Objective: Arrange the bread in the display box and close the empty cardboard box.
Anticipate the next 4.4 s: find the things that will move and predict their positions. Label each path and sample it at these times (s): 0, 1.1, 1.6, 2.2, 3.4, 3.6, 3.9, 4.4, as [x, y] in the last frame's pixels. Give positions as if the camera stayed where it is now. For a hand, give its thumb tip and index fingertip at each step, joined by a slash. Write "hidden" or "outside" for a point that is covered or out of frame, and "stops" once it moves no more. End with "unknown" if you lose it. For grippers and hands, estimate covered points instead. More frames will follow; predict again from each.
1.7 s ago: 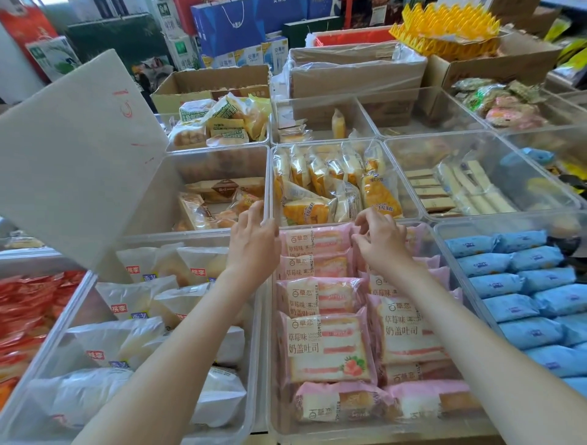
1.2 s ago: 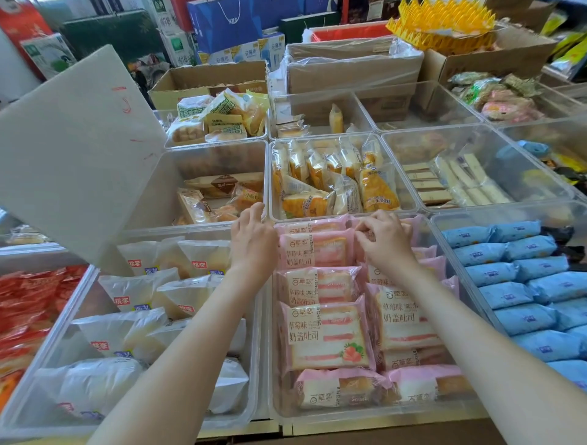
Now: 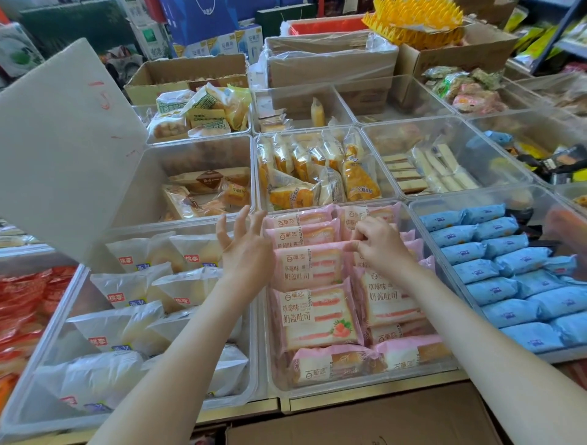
pink strawberry toast packet: [310, 266] [309, 264] [306, 253] stops
pink strawberry toast packet: [316, 317] [316, 317] [314, 286] [312, 282] [303, 263] stops
left hand: [268, 246]/[273, 242] [278, 284]/[281, 273] [257, 274]/[262, 263] [257, 256]/[256, 255] [250, 246]/[251, 251] [251, 248]/[252, 253] stops
right hand: [340, 244]/[359, 247] [357, 277]/[348, 275] [366, 263]/[366, 261] [353, 293]/[360, 271] [357, 290]/[349, 293] [358, 289]/[359, 294] [346, 291]/[346, 284] [361, 302]/[354, 306]

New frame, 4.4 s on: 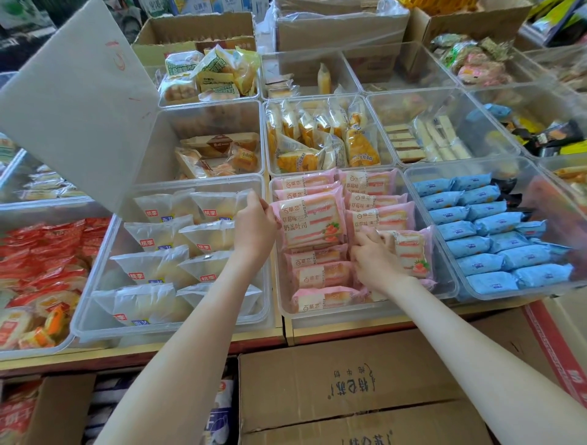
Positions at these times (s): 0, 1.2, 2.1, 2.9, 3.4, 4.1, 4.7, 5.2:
pink strawberry toast packet: [309, 220] [316, 231] [316, 239] [321, 241] stops
left hand: [267, 205]/[267, 210] [274, 220]/[274, 222] [269, 226]/[273, 197] [285, 283]/[290, 275] [282, 282]/[289, 282] [348, 181]/[349, 179] [341, 173]/[347, 166] [334, 171]/[337, 169]
right hand: [356, 253]/[350, 256] [355, 232]/[360, 212] [353, 218]/[353, 220] [355, 281]/[357, 285] [357, 278]/[357, 288] [412, 187]/[395, 182] [402, 170]/[394, 161] [412, 168]/[403, 165]

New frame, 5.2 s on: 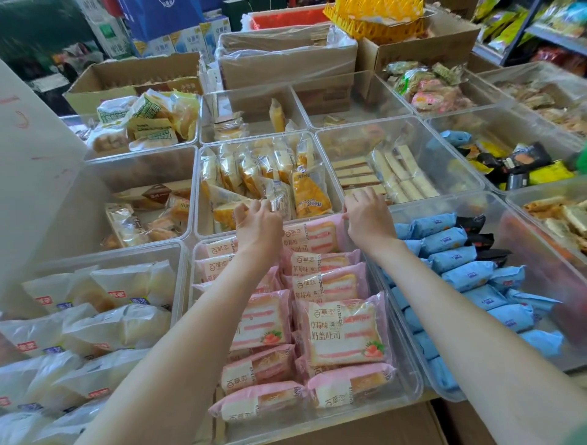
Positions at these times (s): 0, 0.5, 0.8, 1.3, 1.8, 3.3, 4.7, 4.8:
pink strawberry toast packet: [320, 261] [320, 261] [322, 259] [324, 251] [321, 250] [317, 244] stops
pink strawberry toast packet: [343, 331] [343, 331] [343, 331] [343, 331] [343, 331] [329, 295] stops
left hand: [272, 226]/[276, 223] [284, 252]/[294, 243] [284, 252]/[284, 234] [297, 245]/[299, 234] [284, 272]/[286, 257] [276, 287]/[284, 261] [287, 398]/[287, 378] [302, 389]/[301, 374]
right hand: [362, 215]/[352, 213] [342, 260]/[347, 254] [343, 256]/[346, 245] [348, 253]/[353, 225] [351, 286]/[354, 259] [383, 285]/[378, 274] [316, 384]/[300, 338] [316, 385]/[299, 337]

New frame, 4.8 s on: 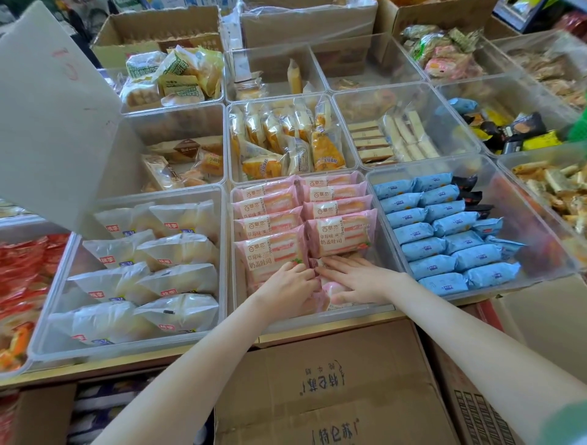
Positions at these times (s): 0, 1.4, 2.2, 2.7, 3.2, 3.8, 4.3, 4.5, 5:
left hand: [320, 295]/[318, 288] [315, 282]/[316, 283] [338, 288]/[331, 253] [340, 284]/[336, 264] [288, 266]/[300, 228] [271, 274]/[296, 233] [280, 261]/[303, 222] [279, 257]/[297, 217] [298, 262]/[298, 220]
right hand: [329, 295]/[316, 264] [385, 266]/[376, 267] [351, 275]/[345, 253] [350, 264]/[345, 250] [368, 257]/[336, 219] [360, 256]/[333, 214] [345, 258]/[319, 212] [339, 264]/[320, 217] [332, 265]/[321, 216]

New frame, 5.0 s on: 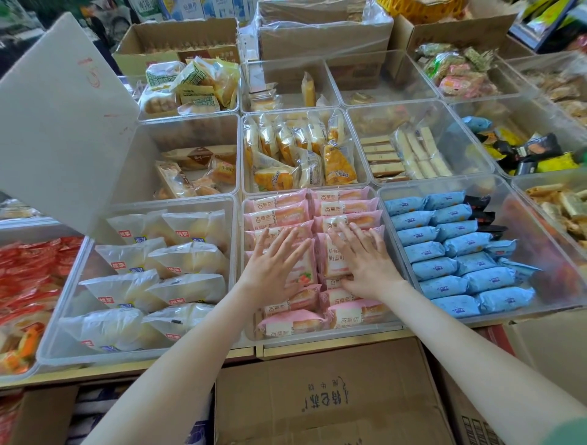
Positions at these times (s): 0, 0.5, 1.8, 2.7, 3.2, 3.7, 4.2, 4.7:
left hand: [306, 276]/[308, 235] [290, 244]/[287, 218] [253, 233]/[246, 234] [258, 272]/[279, 234] [295, 272]/[313, 239] [301, 280]/[309, 244] [298, 279]/[311, 240] [330, 258]/[337, 227]
right hand: [341, 281]/[332, 231] [341, 247]/[345, 214] [314, 254]/[311, 237] [330, 275]/[323, 233] [375, 269]/[328, 234] [374, 266]/[330, 237] [390, 268]/[365, 220] [394, 256]/[383, 217]

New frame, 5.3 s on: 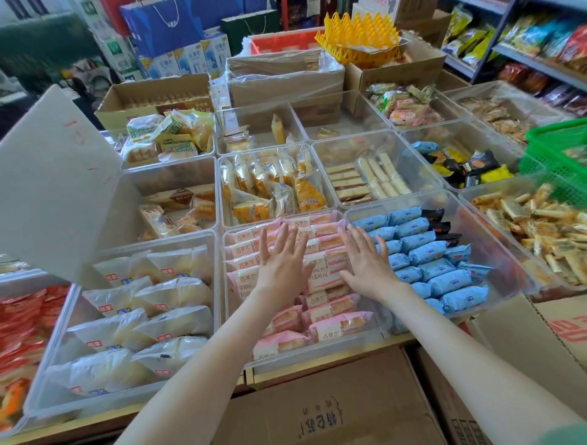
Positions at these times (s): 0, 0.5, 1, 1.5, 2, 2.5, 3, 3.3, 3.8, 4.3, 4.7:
cardboard box with red print: [523, 367] [523, 367] outside outside outside [557, 379] [543, 375] [550, 375] [548, 362] [558, 376] [541, 367]
left hand: [314, 258]/[306, 226] [413, 288]/[404, 245] outside outside/[581, 367] outside outside outside outside outside/[565, 408] outside outside
right hand: [340, 267]/[341, 222] [424, 283]/[424, 246] outside outside outside outside outside outside outside outside outside

